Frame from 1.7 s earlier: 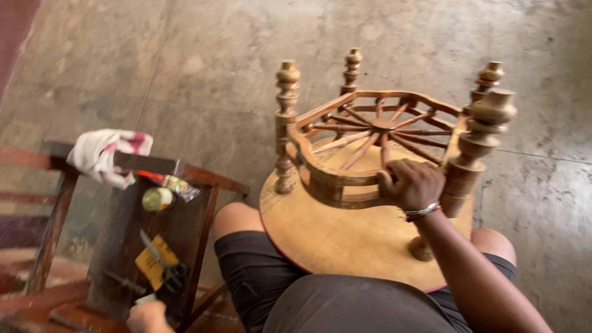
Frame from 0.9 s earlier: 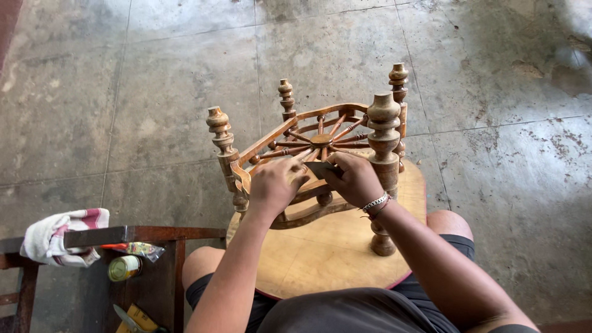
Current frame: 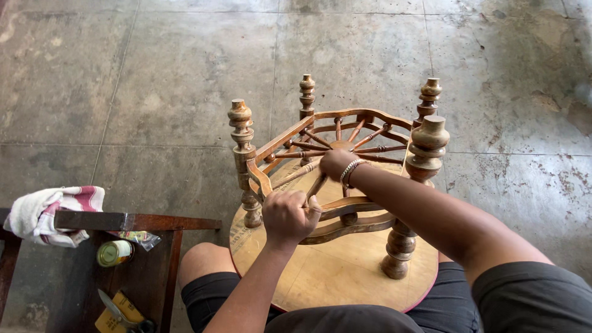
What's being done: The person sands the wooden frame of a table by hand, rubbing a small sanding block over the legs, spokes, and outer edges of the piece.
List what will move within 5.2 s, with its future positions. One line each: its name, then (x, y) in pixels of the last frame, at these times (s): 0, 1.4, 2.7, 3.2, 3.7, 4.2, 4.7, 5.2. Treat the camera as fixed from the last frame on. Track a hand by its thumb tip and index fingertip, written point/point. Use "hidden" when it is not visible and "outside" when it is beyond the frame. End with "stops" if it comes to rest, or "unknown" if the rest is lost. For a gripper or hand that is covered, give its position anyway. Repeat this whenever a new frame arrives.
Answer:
wooden table with turned legs and spokes: (335, 190) (344, 195) (322, 189) (324, 192) (330, 189) (334, 189) (338, 187) (348, 196)
small dark sanding block: hidden (315, 188) hidden hidden hidden hidden hidden (336, 185)
right hand: (328, 175)/(330, 174) (319, 188)/(312, 190) (331, 169)/(332, 164) (329, 171)/(334, 167) (331, 170)/(335, 164) (334, 164)/(338, 155) (333, 167)/(337, 166) (337, 192)/(341, 182)

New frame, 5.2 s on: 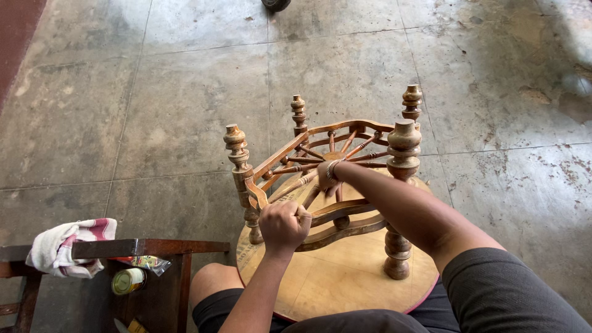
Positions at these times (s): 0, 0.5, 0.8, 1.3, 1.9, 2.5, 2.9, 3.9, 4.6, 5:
wooden table with turned legs and spokes: (333, 198) (338, 199) (339, 200) (336, 202) (332, 199) (328, 195) (326, 195) (322, 189) (334, 194) (338, 192)
small dark sanding block: (330, 191) (325, 196) (321, 201) (322, 202) (320, 201) hidden hidden hidden (315, 173) (322, 173)
left hand: (301, 210)/(296, 221) (299, 209)/(295, 221) (298, 209)/(296, 220) (298, 209)/(296, 221) (297, 208)/(293, 220) (298, 207)/(293, 217) (298, 204)/(292, 214) (293, 203)/(288, 212) (316, 191)/(292, 171) (316, 174)/(314, 167)
right hand: (331, 198)/(335, 189) (317, 193)/(318, 199) (313, 200)/(322, 203) (320, 203)/(325, 200) (315, 200)/(317, 197) (324, 173)/(327, 167) (317, 174)/(319, 169) (323, 175)/(320, 170) (317, 170)/(316, 164) (323, 165)/(322, 160)

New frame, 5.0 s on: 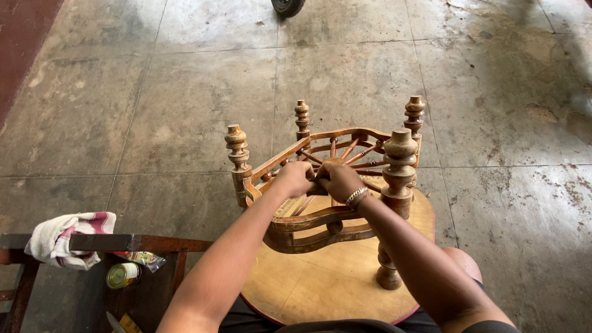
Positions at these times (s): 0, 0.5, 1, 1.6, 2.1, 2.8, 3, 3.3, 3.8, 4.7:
small dark sanding block: (317, 186) (318, 184) (323, 189) (323, 179) (330, 175) (331, 188) (331, 184) (332, 186) (330, 182) (328, 187)
left hand: (312, 186)/(310, 179) (315, 184)/(315, 184) (321, 189)/(321, 189) (306, 181)/(305, 179) (323, 176)/(323, 178) (323, 192)/(324, 192) (323, 196)/(324, 195) (325, 197)/(326, 195) (315, 207)/(313, 205) (318, 212)/(314, 207)
right hand: (318, 179)/(318, 174) (326, 179)/(330, 175) (330, 188)/(332, 184) (341, 173)/(339, 171) (341, 172)/(341, 169) (343, 169)/(342, 166) (342, 171)/(343, 168) (341, 186)/(343, 189) (339, 187)/(341, 189) (335, 183)/(341, 184)

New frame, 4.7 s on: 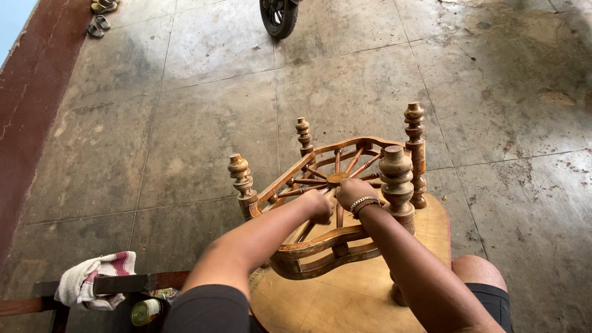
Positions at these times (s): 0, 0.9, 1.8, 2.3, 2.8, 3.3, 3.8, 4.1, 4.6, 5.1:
wooden table with turned legs and spokes: (340, 220) (340, 220) (340, 220) (340, 221) (340, 210) (336, 212) (338, 213) (337, 216) (336, 213) (340, 203)
small dark sanding block: (332, 194) (320, 210) (312, 204) (422, 201) (417, 219) (414, 212) (419, 206) (418, 217) (408, 214) (430, 232)
left hand: (325, 220)/(321, 216) (315, 239)/(317, 234) (309, 191)/(303, 193) (294, 243)/(288, 233) (291, 231)/(280, 240) (287, 229)/(279, 238) (286, 222)/(277, 228) (283, 241)/(276, 243) (268, 252)/(274, 243) (303, 220)/(291, 229)
right hand: (337, 189)/(344, 190) (337, 186)/(344, 187) (314, 197)/(314, 198) (418, 197)/(414, 197) (417, 223)/(414, 222) (412, 215)/(413, 214) (418, 215)/(416, 213) (418, 222)/(418, 219) (408, 216)/(409, 207) (428, 232)/(424, 226)

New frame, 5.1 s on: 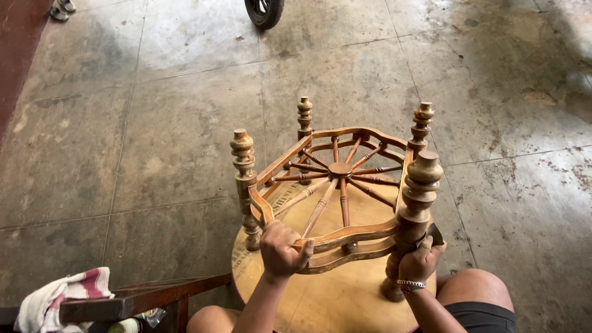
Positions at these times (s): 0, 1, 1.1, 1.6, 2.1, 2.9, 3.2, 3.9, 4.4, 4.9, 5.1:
wooden table with turned legs and spokes: (337, 203) (327, 191) (328, 187) (335, 187) (316, 188) (328, 190) (328, 195) (323, 193) (323, 196) (319, 196) (319, 193)
small dark sanding block: (432, 236) (433, 221) (436, 218) (474, 221) hidden hidden hidden hidden hidden (320, 240) (319, 234)
left hand: (311, 237)/(296, 243) (290, 247)/(285, 252) (280, 238)/(275, 235) (259, 226)/(278, 232) (289, 236)/(276, 218) (307, 281)/(293, 267) (302, 286)/(292, 271) (300, 283)/(291, 270) (300, 283)/(292, 268) (307, 274)/(289, 262) (308, 277)/(292, 261)
right hand: (430, 237)/(426, 230) (425, 224)/(426, 207) (428, 218)/(427, 206) (474, 206)/(479, 202) (329, 169)/(328, 166) (332, 187)/(336, 190) (326, 192)/(329, 194) (342, 200)/(345, 196) (333, 222)/(340, 216) (322, 232)/(320, 230) (318, 214)/(317, 219)

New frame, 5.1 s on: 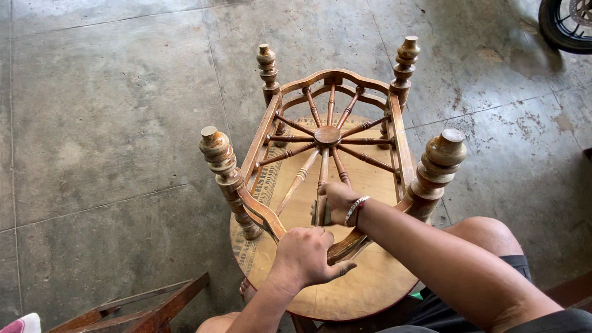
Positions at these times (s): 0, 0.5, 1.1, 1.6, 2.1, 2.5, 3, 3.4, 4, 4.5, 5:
wooden table with turned legs and spokes: (327, 170) (330, 173) (334, 169) (337, 166) (341, 168) (341, 167) (345, 164) (342, 160) (344, 160) (322, 168) (317, 171)
small dark sanding block: (322, 215) (337, 215) hidden hidden (320, 230) (322, 236) (326, 223) (324, 226) (325, 215) (358, 182) (351, 191)
left hand: (353, 267)/(323, 252) (354, 271)/(324, 257) (334, 270)/(312, 254) (331, 271)/(310, 253) (336, 270)/(311, 256) (335, 271)/(311, 257) (336, 285)/(314, 256) (337, 290)/(313, 256) (338, 293)/(314, 258) (361, 265)/(323, 251) (357, 262)/(326, 253)
right hand: (319, 193)/(317, 198) (333, 212)/(341, 207) (315, 230)/(314, 232) (317, 211)/(317, 209) (330, 244)/(311, 228) (319, 235)/(319, 229) (318, 231)/(330, 218) (321, 233)/(327, 217) (324, 211)/(330, 206) (354, 184)/(363, 178) (346, 196)/(356, 189)

